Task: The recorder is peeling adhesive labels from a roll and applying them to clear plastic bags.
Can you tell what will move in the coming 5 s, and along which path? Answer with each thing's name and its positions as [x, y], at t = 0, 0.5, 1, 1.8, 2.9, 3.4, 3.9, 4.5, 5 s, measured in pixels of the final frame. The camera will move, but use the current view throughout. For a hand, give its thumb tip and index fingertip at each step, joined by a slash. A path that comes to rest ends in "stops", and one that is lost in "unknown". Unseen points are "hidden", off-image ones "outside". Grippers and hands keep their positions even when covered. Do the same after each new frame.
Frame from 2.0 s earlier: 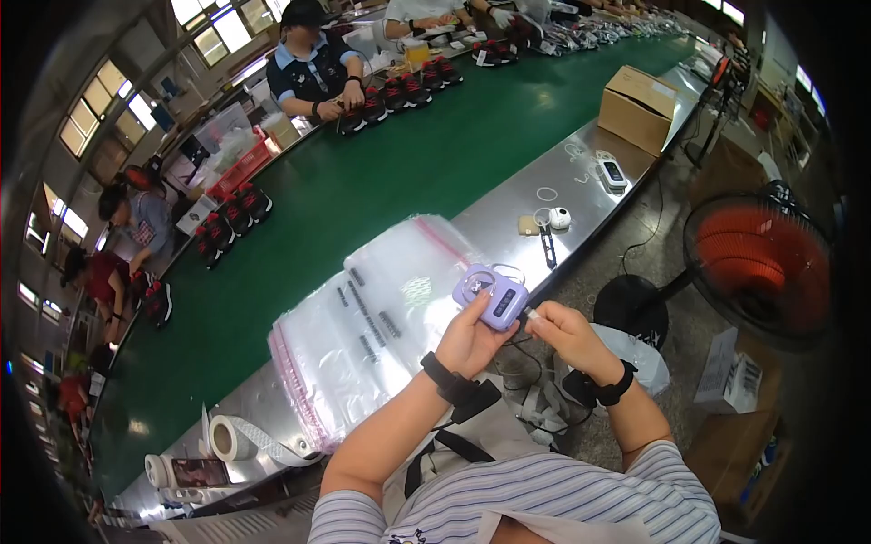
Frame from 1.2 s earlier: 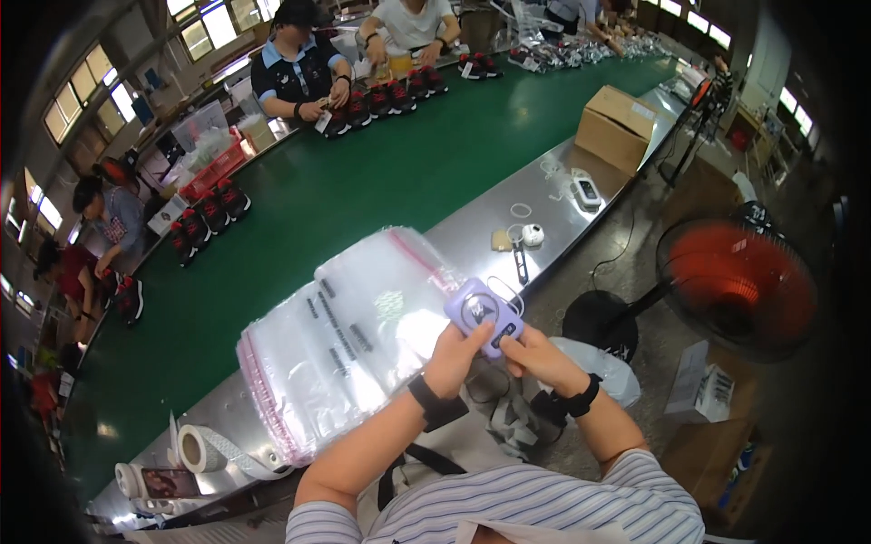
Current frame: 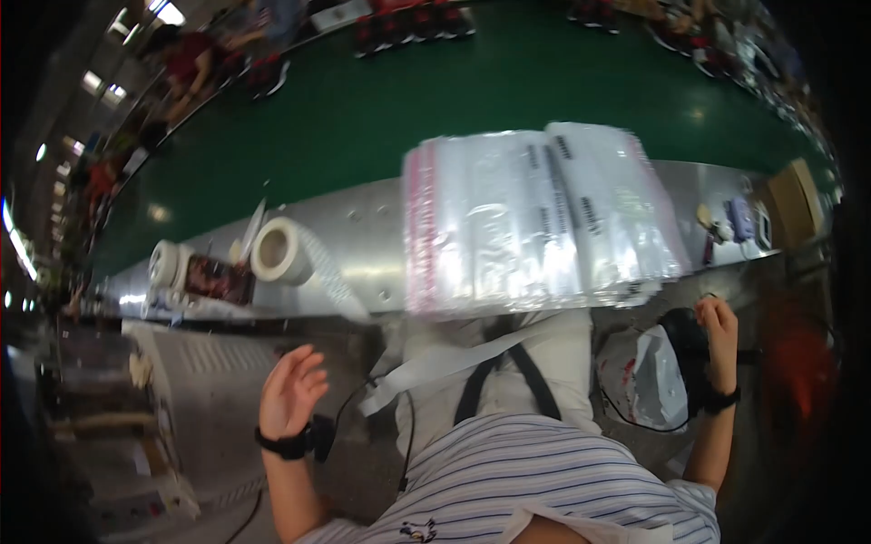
small adhesive label: hidden hidden hidden hidden [387, 287] [439, 254] [462, 226] hidden hidden
left hand: [282, 360]/[305, 350] [371, 353]/[369, 343] [375, 328]/[388, 326] [334, 286]/[331, 265] [371, 298]/[381, 282] [428, 247]/[427, 257] [449, 222]/[449, 244] [502, 231]/[502, 248] [359, 261]/[386, 265]
right hand: [706, 304]/[699, 311] [468, 384]/[471, 375] [394, 334]/[387, 311] [443, 313]/[442, 307] [414, 280]/[416, 274] [459, 256]/[479, 245] [498, 247]/[501, 254] [494, 246]/[500, 243] [479, 289]/[474, 279]

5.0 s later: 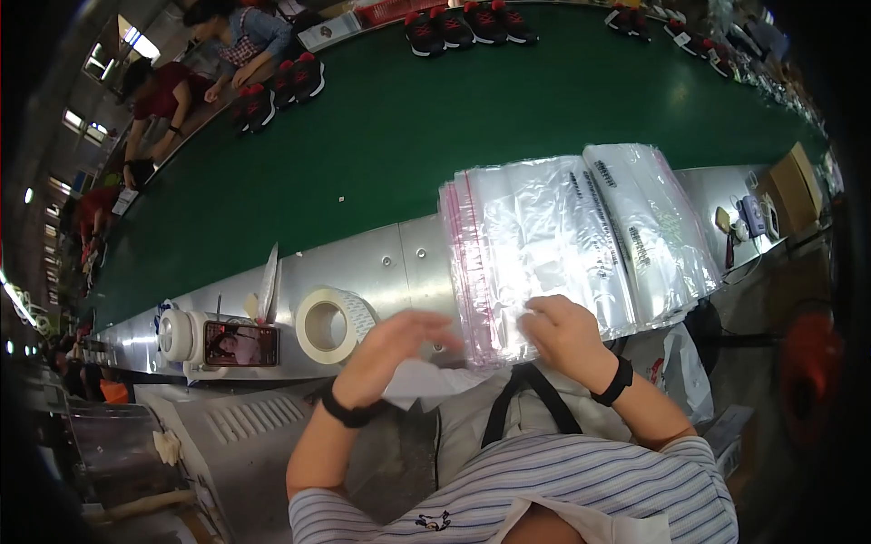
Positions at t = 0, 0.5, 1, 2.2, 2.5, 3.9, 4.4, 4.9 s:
roll of adhesive labels: [332, 325] [322, 334] [328, 342] [308, 352] [312, 349] [331, 336] stops
clear plastic bag: [539, 256] [653, 217] [646, 231] stops
small adhesive label: hidden hidden hidden [491, 379] [525, 345] [514, 252] hidden hidden
left hand: [420, 327]/[444, 322] [427, 422]/[419, 396] [466, 405]/[474, 348] [511, 404]/[528, 398] [495, 387]/[519, 371] [501, 254]/[519, 258] [528, 258]/[536, 261] [465, 403]/[485, 377]
right hand: [535, 329]/[530, 321] [716, 271]/[707, 283] [488, 385]/[468, 362] [513, 376]/[509, 372] [544, 334]/[542, 341] [555, 282]/[556, 285] [565, 313]/[564, 280] [559, 276]/[553, 281]

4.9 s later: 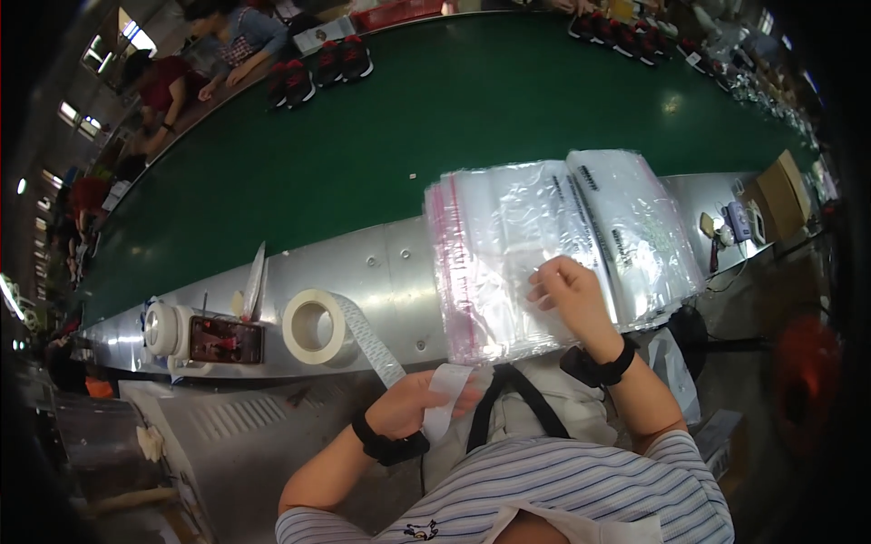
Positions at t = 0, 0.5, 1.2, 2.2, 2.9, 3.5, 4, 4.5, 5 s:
roll of adhesive labels: [320, 326] [318, 327] [311, 332] [314, 333] [327, 324] [374, 293] [359, 307] [361, 305] [368, 302]
clear plastic bag: [517, 254] [632, 233] stops
left hand: [449, 398]/[469, 373] [479, 383]/[485, 379] [496, 386]/[477, 388] [492, 388]/[473, 390] [348, 386]/[351, 374] [393, 351]/[396, 344] [467, 407]/[466, 400] [469, 430]/[496, 403] [458, 367]/[458, 359]
right hand: [542, 273]/[536, 279] [705, 284]/[710, 284] [505, 381]/[503, 374] [508, 388]/[503, 382] [639, 468]/[606, 478] [607, 447]/[581, 464] [484, 402]/[485, 393] [484, 405]/[485, 403] [518, 372]/[520, 370]

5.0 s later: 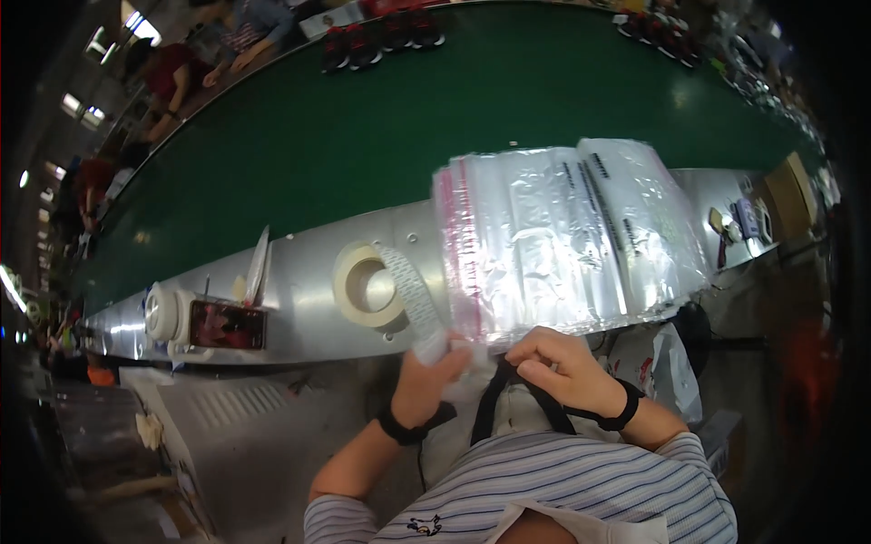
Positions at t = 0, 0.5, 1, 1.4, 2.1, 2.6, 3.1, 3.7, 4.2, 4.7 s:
roll of adhesive labels: [372, 286] [375, 286] [365, 285] [354, 293] [369, 285] stops
clear plastic bag: [532, 242] [536, 242] [538, 246] [520, 248] [537, 242] [536, 238] [534, 240] [539, 251] [568, 204] [644, 207]
small adhesive label: hidden hidden hidden [507, 282] [510, 262] [538, 256] [555, 248] [566, 242] [575, 236] hidden
left hand: [463, 355]/[464, 347] [458, 329]/[447, 302] [479, 350]/[469, 322] [493, 284]/[501, 274] [497, 262]/[503, 253] [528, 250]/[536, 238] [556, 243]/[557, 245] [491, 308]/[508, 307] [479, 298]/[496, 296] [512, 369]/[523, 338]
right hand: [525, 361]/[527, 360] [663, 293]/[648, 287] [674, 278]/[662, 281] [574, 278]/[580, 273] [532, 278]/[543, 272] [555, 265]/[555, 265] [577, 271]/[572, 258] [534, 317]/[535, 312] [642, 206]/[635, 215] [634, 292]/[634, 286]

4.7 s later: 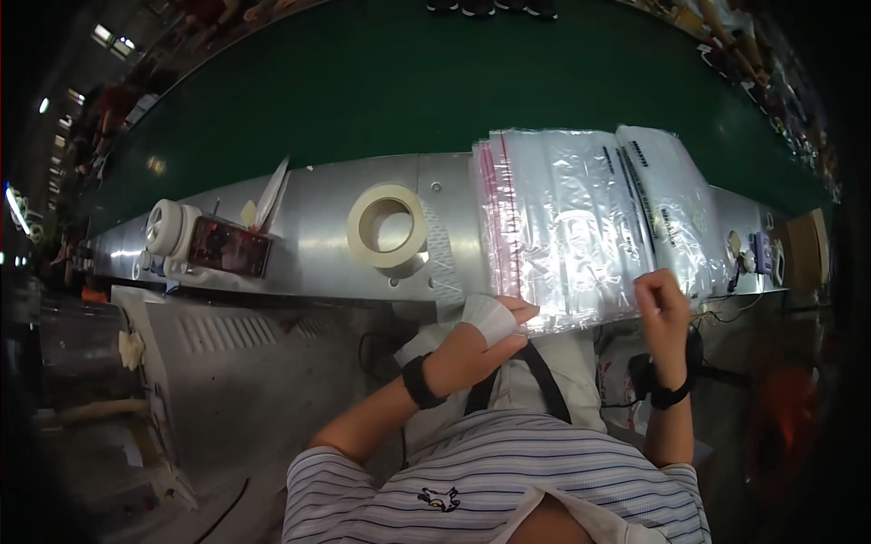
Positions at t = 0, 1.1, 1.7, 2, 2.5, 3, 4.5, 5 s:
clear plastic bag: [566, 226] [566, 226] [566, 226] [566, 226] [566, 226] [574, 218] [670, 215] [672, 217]
small adhesive label: hidden [506, 346] [541, 311] [544, 305] [541, 226] [567, 220] [697, 191] hidden
left hand: [522, 342]/[537, 313] [510, 366]/[506, 368] [512, 353]/[535, 345] [534, 302]/[533, 302] [527, 228]/[531, 220] [570, 221]/[570, 215] [519, 330]/[532, 317] [524, 360]/[527, 345]
right hand: [650, 292]/[651, 286] [527, 364]/[516, 348] [555, 306]/[557, 313] [565, 289]/[566, 298] [573, 256]/[579, 257] [637, 251]/[631, 254] [727, 276]/[725, 276] [531, 360]/[518, 349]

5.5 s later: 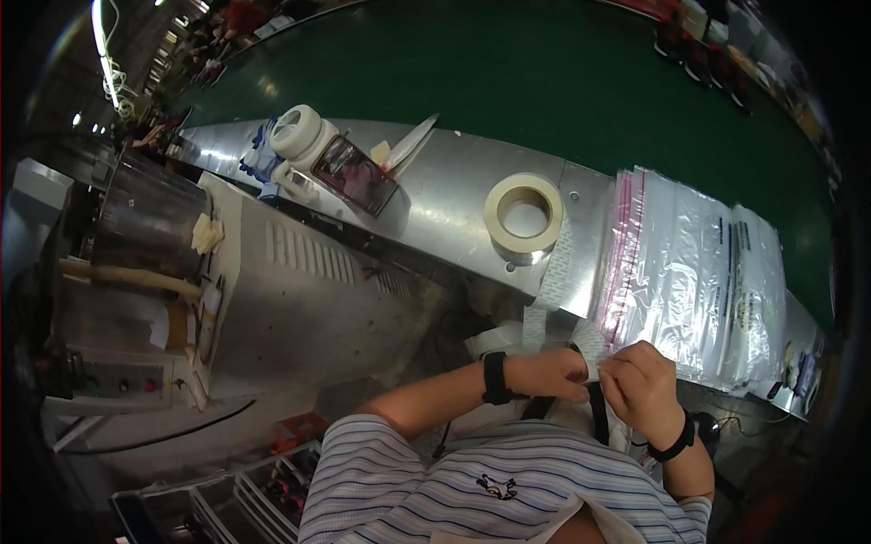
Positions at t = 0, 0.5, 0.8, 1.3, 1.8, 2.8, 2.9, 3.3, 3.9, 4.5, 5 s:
clear plastic bag: [670, 273] [670, 273] [670, 273] [670, 273] [680, 273] [758, 285] [760, 292] stops
small adhesive label: [595, 362] [637, 337] [661, 258] [635, 263] [671, 272] [761, 300] hidden hidden hidden hidden hidden
left hand: [573, 402]/[590, 389] [624, 337]/[624, 342] [644, 269]/[645, 272] [624, 270]/[624, 273] [671, 269]/[676, 267] [578, 337]/[588, 335] [570, 335]/[579, 334] [598, 356]/[608, 355] [597, 367]/[583, 368] [593, 371]/[583, 374] [583, 372]/[591, 373]
right hand: [605, 377]/[606, 370] [661, 328]/[656, 342] [660, 297]/[675, 288] [654, 299]/[667, 299] [709, 309]/[703, 310] [793, 345]/[785, 345] [780, 371]/[774, 375] [689, 360]/[693, 356] [608, 369]/[616, 351] [611, 368]/[614, 356] [603, 375]/[612, 359]

